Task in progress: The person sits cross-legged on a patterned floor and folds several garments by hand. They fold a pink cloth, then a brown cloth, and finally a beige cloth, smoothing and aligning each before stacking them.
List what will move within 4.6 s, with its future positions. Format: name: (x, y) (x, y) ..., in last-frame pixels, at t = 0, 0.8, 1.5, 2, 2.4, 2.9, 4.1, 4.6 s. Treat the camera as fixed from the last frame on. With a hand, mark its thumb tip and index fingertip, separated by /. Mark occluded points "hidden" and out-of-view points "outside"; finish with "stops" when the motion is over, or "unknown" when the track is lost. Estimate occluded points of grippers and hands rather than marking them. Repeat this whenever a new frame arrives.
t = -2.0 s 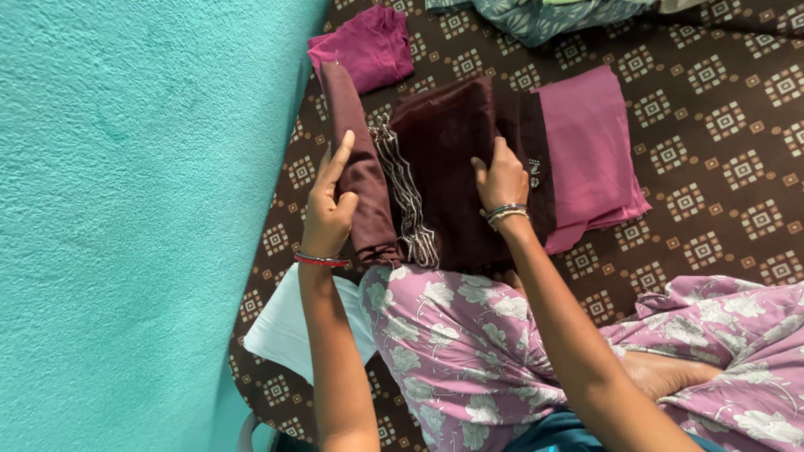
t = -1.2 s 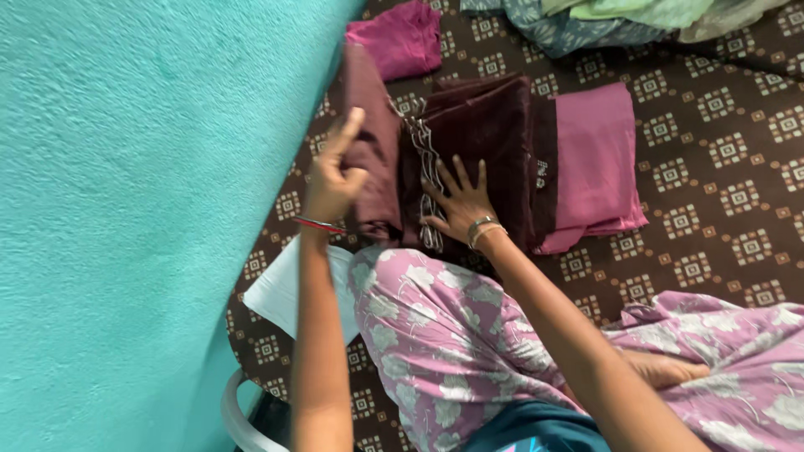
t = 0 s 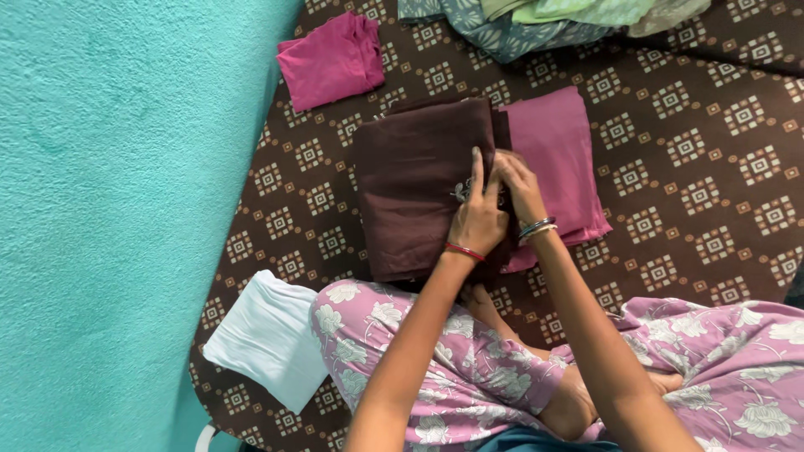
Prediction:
dark brown embroidered cloth: (427, 188) (428, 188) (440, 187) (394, 174) (279, 165) (317, 186) (306, 200) (306, 200)
large folded pink cloth: (553, 163) (553, 163) (553, 163) (553, 163) (553, 163) (553, 163) (553, 163) (494, 188)
left hand: (498, 214)/(495, 163) (499, 212)/(476, 157) (539, 234)/(522, 191) (307, 230)/(308, 211) (271, 199)/(243, 174) (357, 221)/(313, 193) (365, 231)/(322, 192) (444, 224)/(395, 203)
right hand: (504, 161)/(493, 155) (486, 190)/(504, 175) (487, 176)/(507, 147) (411, 158)/(418, 121) (337, 170)/(341, 131) (387, 194)/(402, 191) (363, 224)/(358, 185) (564, 233)/(591, 213)

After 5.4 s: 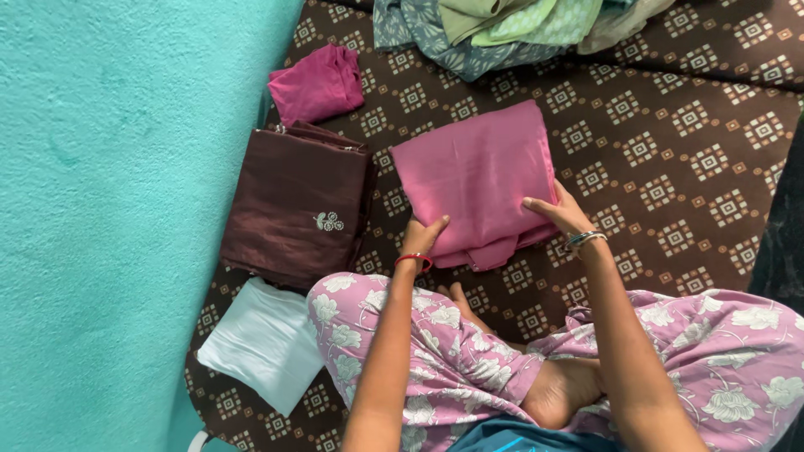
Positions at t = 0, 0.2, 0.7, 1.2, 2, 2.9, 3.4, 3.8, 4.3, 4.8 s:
large folded pink cloth: (477, 183) (475, 180) (345, 144) (295, 183) (288, 192) stops
beige trousers: (477, 16) (477, 16) (477, 16) (477, 16) (477, 16) outside (519, 2) (513, 224) (513, 222) (517, 229)
left hand: (447, 219)/(436, 217) (445, 217)/(430, 199) (325, 220)/(313, 204) (322, 244)/(279, 239) (295, 249)/(239, 254) (493, 234)/(463, 194) (464, 224)/(463, 213) (425, 213)/(422, 212) (441, 170)/(401, 151) (445, 164)/(426, 114)
right hand: (526, 201)/(532, 177) (536, 200)/(537, 179) (419, 130)/(408, 95) (350, 153)/(342, 131) (338, 149)/(329, 121) (483, 68)/(475, 54) (532, 55)/(534, 61) (565, 304)/(591, 301) (573, 251)/(598, 226) (560, 263)/(569, 247)

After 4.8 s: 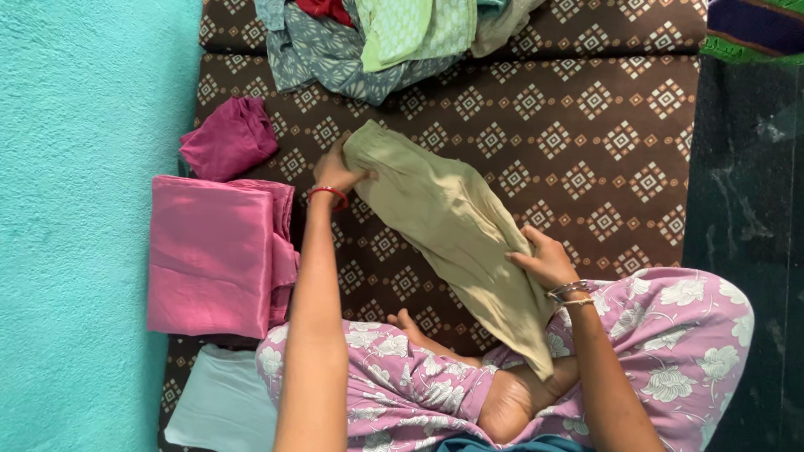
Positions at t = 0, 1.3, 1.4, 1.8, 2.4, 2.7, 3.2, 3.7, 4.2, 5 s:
beige trousers: (455, 232) (518, 240) (512, 236) (518, 219) (515, 228) (518, 241) (518, 239) (517, 240) (514, 234) (509, 242)
left hand: (375, 179)/(345, 132) (329, 263)/(341, 242) (339, 271)/(337, 245) (365, 264)/(372, 240) (362, 265)/(368, 254) (351, 266)/(354, 267) (369, 271)/(370, 265) (363, 274)/(363, 271) (363, 271)/(363, 265) (357, 266)/(357, 264)
right hand: (508, 256)/(516, 236) (544, 302)/(546, 292) (544, 273)/(547, 272) (534, 292)/(522, 263) (525, 265)/(524, 260) (540, 236)/(542, 236) (542, 269)/(534, 264) (541, 274)/(535, 270) (539, 286)/(541, 283) (542, 266)/(548, 261)

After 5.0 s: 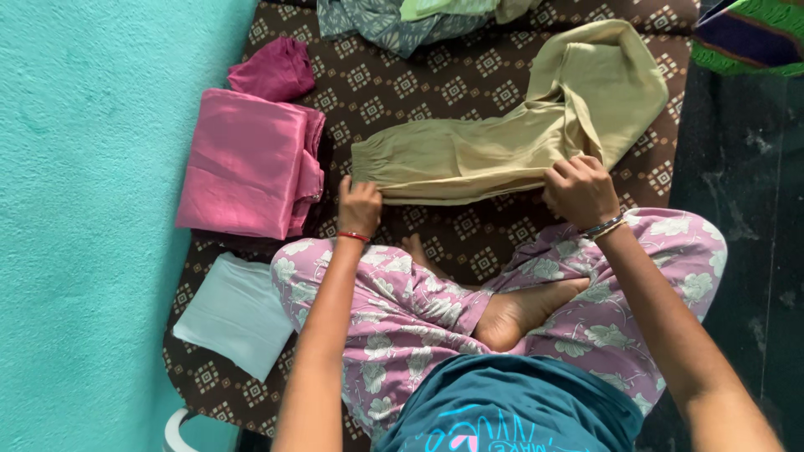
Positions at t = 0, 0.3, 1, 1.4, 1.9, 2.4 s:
beige trousers: (521, 144) (512, 149) (427, 190) (427, 182) (425, 181) (437, 158)
left hand: (376, 197)/(376, 196) (335, 172)/(335, 168) (201, 183)/(199, 178) (213, 182)/(212, 176) (212, 190)/(214, 185) (215, 192)/(212, 185)
right hand: (547, 184)/(552, 178) (560, 194)/(556, 191) (565, 179)/(565, 174) (475, 222)/(466, 210) (486, 193)/(482, 189) (534, 141)/(531, 134)

